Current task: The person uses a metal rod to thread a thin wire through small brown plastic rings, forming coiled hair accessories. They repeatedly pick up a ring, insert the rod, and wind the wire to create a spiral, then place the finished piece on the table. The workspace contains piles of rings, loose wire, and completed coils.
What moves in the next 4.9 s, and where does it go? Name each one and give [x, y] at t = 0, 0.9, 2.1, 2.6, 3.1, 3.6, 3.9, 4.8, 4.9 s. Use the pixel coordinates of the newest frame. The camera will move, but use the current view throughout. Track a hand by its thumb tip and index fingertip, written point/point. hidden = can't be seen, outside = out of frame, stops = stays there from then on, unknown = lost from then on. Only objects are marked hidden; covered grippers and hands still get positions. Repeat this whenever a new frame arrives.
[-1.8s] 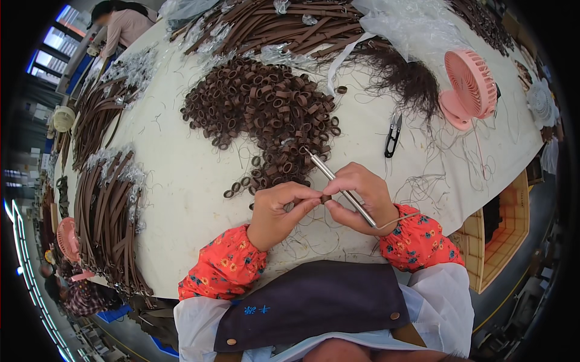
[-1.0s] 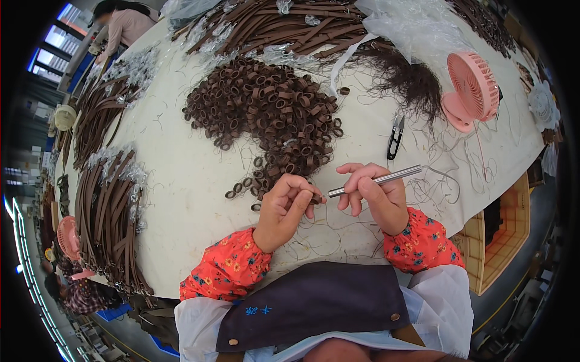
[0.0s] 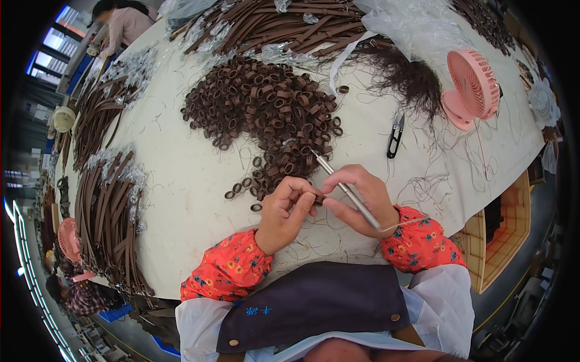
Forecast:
silver metal rod tool with cord: [348, 192] [367, 183] [349, 185] [379, 184] [374, 186] [373, 197] [378, 183] [361, 202] [365, 200]
small brown ring: [319, 199] [314, 199] [319, 193] [311, 186] stops
right hand: [331, 198]/[331, 183] [355, 186]/[340, 189] [331, 198]/[328, 172] [369, 182]/[355, 188] [362, 186]/[348, 189] [358, 196]/[346, 198] [366, 181]/[351, 180] [341, 206]/[336, 199] [345, 202]/[339, 198]

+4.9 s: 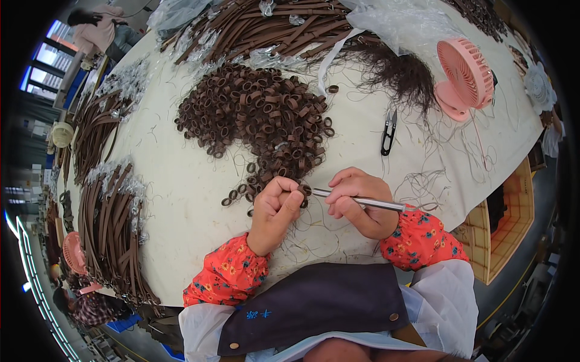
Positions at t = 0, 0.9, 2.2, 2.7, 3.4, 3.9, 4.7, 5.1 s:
silver metal rod tool with cord: [358, 200] hidden [350, 180] [343, 188] [342, 192] [371, 171] [366, 176] [343, 191]
small brown ring: [304, 191] [318, 204] stops
small brown ring: hidden hidden [323, 189] [318, 192] [317, 193] [312, 195] stops
left hand: [298, 192]/[297, 191] [276, 218]/[278, 204] [318, 202]/[320, 189] [314, 198]/[314, 189] [307, 192]/[310, 183] [302, 189]/[304, 183] stops

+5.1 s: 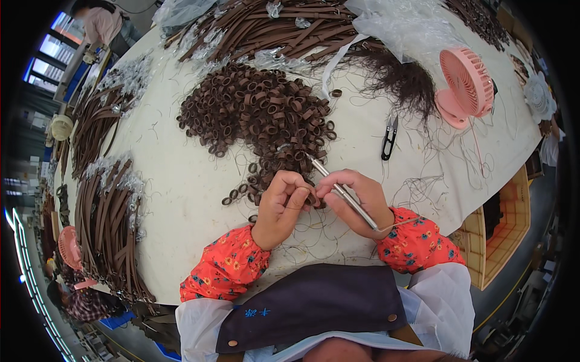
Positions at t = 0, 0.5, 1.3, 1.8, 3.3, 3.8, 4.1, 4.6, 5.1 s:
silver metal rod tool with cord: [344, 194] [365, 187] [339, 201] [354, 183] [339, 199] [371, 176] [365, 179] [361, 186] [349, 194]
small brown ring: [311, 198] [309, 200] [315, 197] [325, 186] [318, 200] [312, 197] [312, 197] [310, 194] [318, 192]
left hand: [303, 190]/[303, 185] [301, 190]/[301, 184] [306, 191]/[305, 185] [312, 193]/[312, 184] [311, 192]/[311, 191] [302, 185]/[302, 183] [303, 186]/[304, 184] [302, 185]/[303, 183] [320, 199]/[325, 184]
right hand: [328, 199]/[328, 183] [354, 189]/[339, 191] [325, 203]/[324, 190] [332, 196]/[334, 168] [326, 207]/[323, 190] [361, 177]/[342, 184] [353, 181]/[337, 187] [339, 194]/[335, 182] [328, 198]/[331, 177]

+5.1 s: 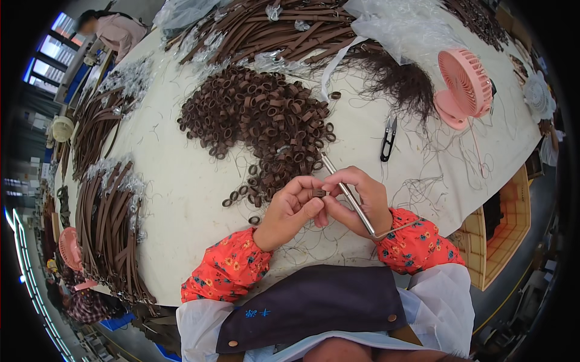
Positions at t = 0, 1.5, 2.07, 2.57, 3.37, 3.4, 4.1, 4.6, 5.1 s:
silver metal rod tool with cord: [349, 195] [371, 184] [368, 192] [380, 178] [349, 191] [346, 194] [346, 202] [342, 204] [366, 184]
left hand: [320, 200]/[325, 185] [307, 192]/[307, 190] [307, 191]/[307, 191] [270, 200]/[272, 194] [309, 196]/[312, 193] [308, 195]/[312, 193] [310, 200]/[315, 191] [306, 196]/[310, 192] [302, 194]/[305, 191]
right hand: [328, 199]/[331, 178] [355, 186]/[342, 185] [352, 192]/[340, 192] [366, 174]/[351, 175] [333, 196]/[330, 182] [328, 199]/[326, 185] [330, 200]/[329, 192] [327, 206]/[324, 196] [356, 186]/[340, 192]

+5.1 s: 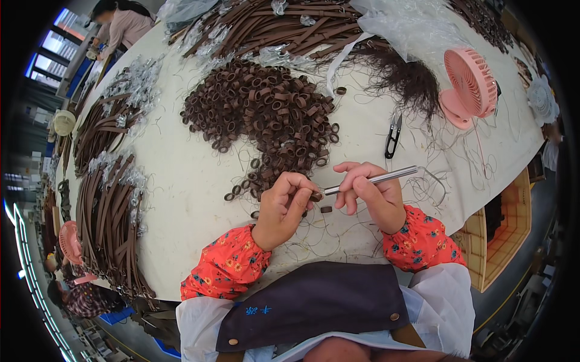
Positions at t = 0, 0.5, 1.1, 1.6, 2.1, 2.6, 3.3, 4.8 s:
silver metal rod tool with cord: [371, 180] [370, 181] [350, 193] [348, 190] [367, 182] [367, 182] [341, 195] [346, 190]
small brown ring: [316, 196] [315, 197] [328, 192] [319, 195] [316, 197] [316, 197] [319, 193] [321, 192]
right hand: [360, 182]/[344, 188] [357, 184]/[344, 187] [337, 196]/[335, 183] [334, 196]/[332, 180] [356, 184]/[344, 189] [354, 184]/[342, 189] [329, 199]/[326, 183] [329, 201]/[328, 177]

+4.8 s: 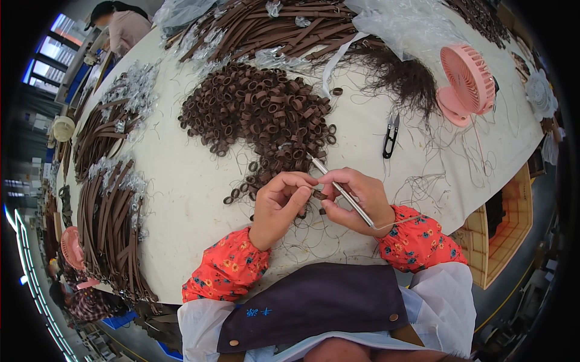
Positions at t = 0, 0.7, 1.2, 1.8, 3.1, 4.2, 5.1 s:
silver metal rod tool with cord: [343, 192] [367, 180] [362, 183] [335, 196] [354, 179] [362, 185] [378, 174]
small brown ring: [319, 195] [310, 198] [312, 197] [313, 197] [311, 183] [312, 185] [344, 206]
right hand: [327, 202]/[325, 179] [357, 180]/[340, 183] [351, 183]/[336, 189] [323, 206]/[321, 187] [341, 179]/[335, 162] [350, 187]/[338, 186] [368, 171]/[353, 172]

